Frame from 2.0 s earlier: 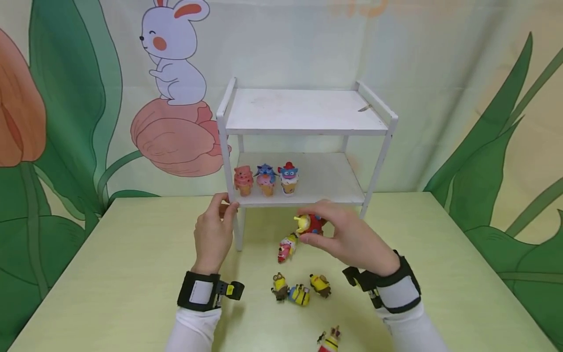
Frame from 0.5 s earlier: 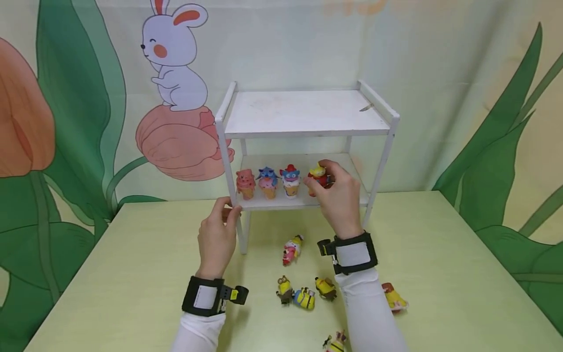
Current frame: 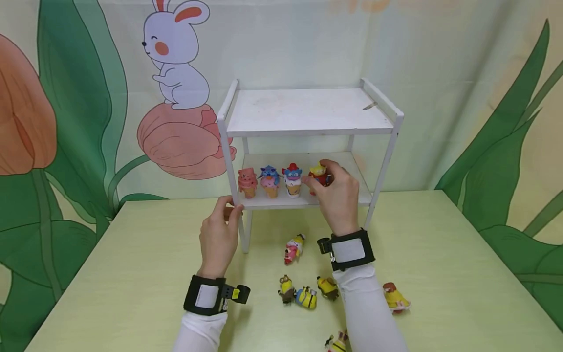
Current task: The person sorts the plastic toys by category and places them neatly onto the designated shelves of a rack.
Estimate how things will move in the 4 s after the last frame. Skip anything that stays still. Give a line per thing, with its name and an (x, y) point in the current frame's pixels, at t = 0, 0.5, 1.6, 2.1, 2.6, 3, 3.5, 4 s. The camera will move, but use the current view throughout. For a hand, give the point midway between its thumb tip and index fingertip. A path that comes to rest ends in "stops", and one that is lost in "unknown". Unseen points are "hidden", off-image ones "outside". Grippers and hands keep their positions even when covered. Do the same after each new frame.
right hand: (301, 171) (302, 171) (306, 169) (313, 166) (323, 166) (334, 168) (333, 175) (347, 189)

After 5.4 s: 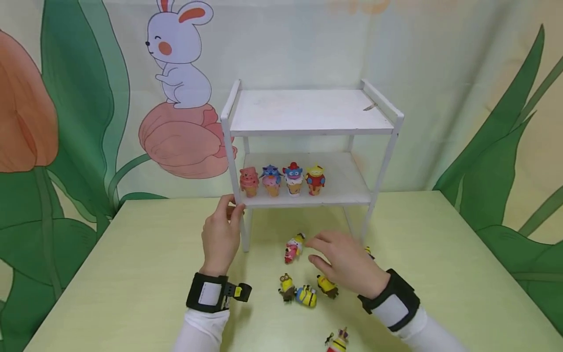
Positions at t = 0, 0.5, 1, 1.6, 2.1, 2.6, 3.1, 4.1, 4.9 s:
pink bear ice cream toy: (294, 248) (294, 248) hidden hidden (302, 256) (301, 257) (296, 254) (317, 204) (346, 176)
right hand: (297, 244) (282, 241) (277, 250) (291, 251) (296, 247) (289, 250) (286, 249) (297, 204) (326, 173)

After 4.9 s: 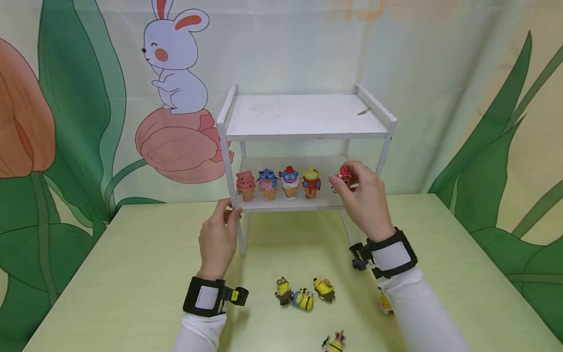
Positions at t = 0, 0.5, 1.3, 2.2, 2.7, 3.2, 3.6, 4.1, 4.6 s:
right hand: (322, 176) (319, 172) (317, 171) (320, 165) (324, 160) (333, 180) (340, 204) (350, 235) (353, 260)

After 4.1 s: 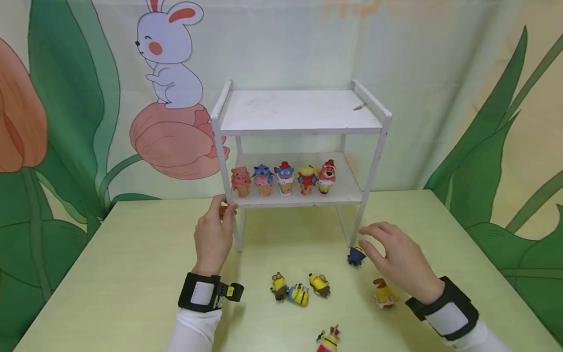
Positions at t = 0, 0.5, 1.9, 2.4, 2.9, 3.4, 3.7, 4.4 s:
yellow bear ice cream toy with white cream: (384, 293) (384, 293) (378, 288) (383, 281) (373, 270) (367, 245) (357, 230) (352, 198)
right hand: (345, 231) (349, 256) (358, 284) (359, 269) (351, 264) (346, 242) (339, 226) (336, 195)

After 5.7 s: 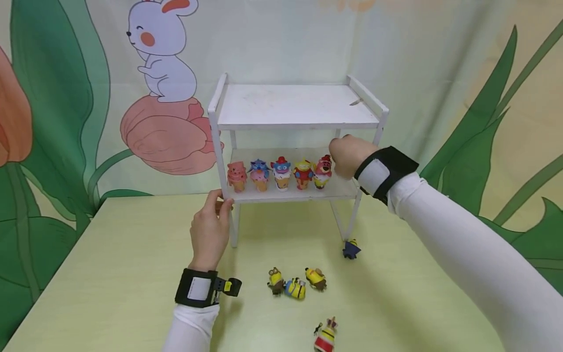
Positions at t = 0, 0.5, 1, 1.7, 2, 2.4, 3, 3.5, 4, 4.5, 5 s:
right hand: (328, 166) (327, 167) (328, 164) (327, 169) (326, 170) (327, 168) (327, 166) (323, 161) (315, 137) (306, 146) (305, 172)

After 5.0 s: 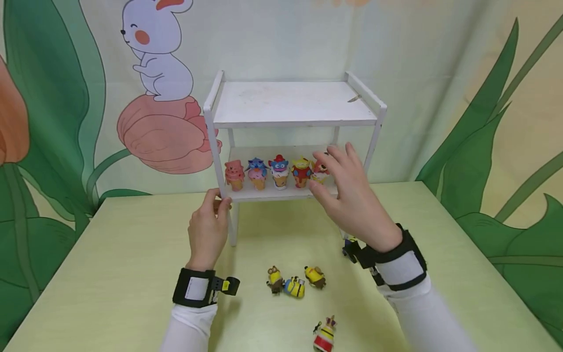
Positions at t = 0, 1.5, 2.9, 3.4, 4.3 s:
minion toy in brown outfit: (274, 280) (274, 280) (271, 283) (269, 284) (265, 273)
right hand: (303, 170) (264, 240) (264, 268) (260, 267) (255, 259)

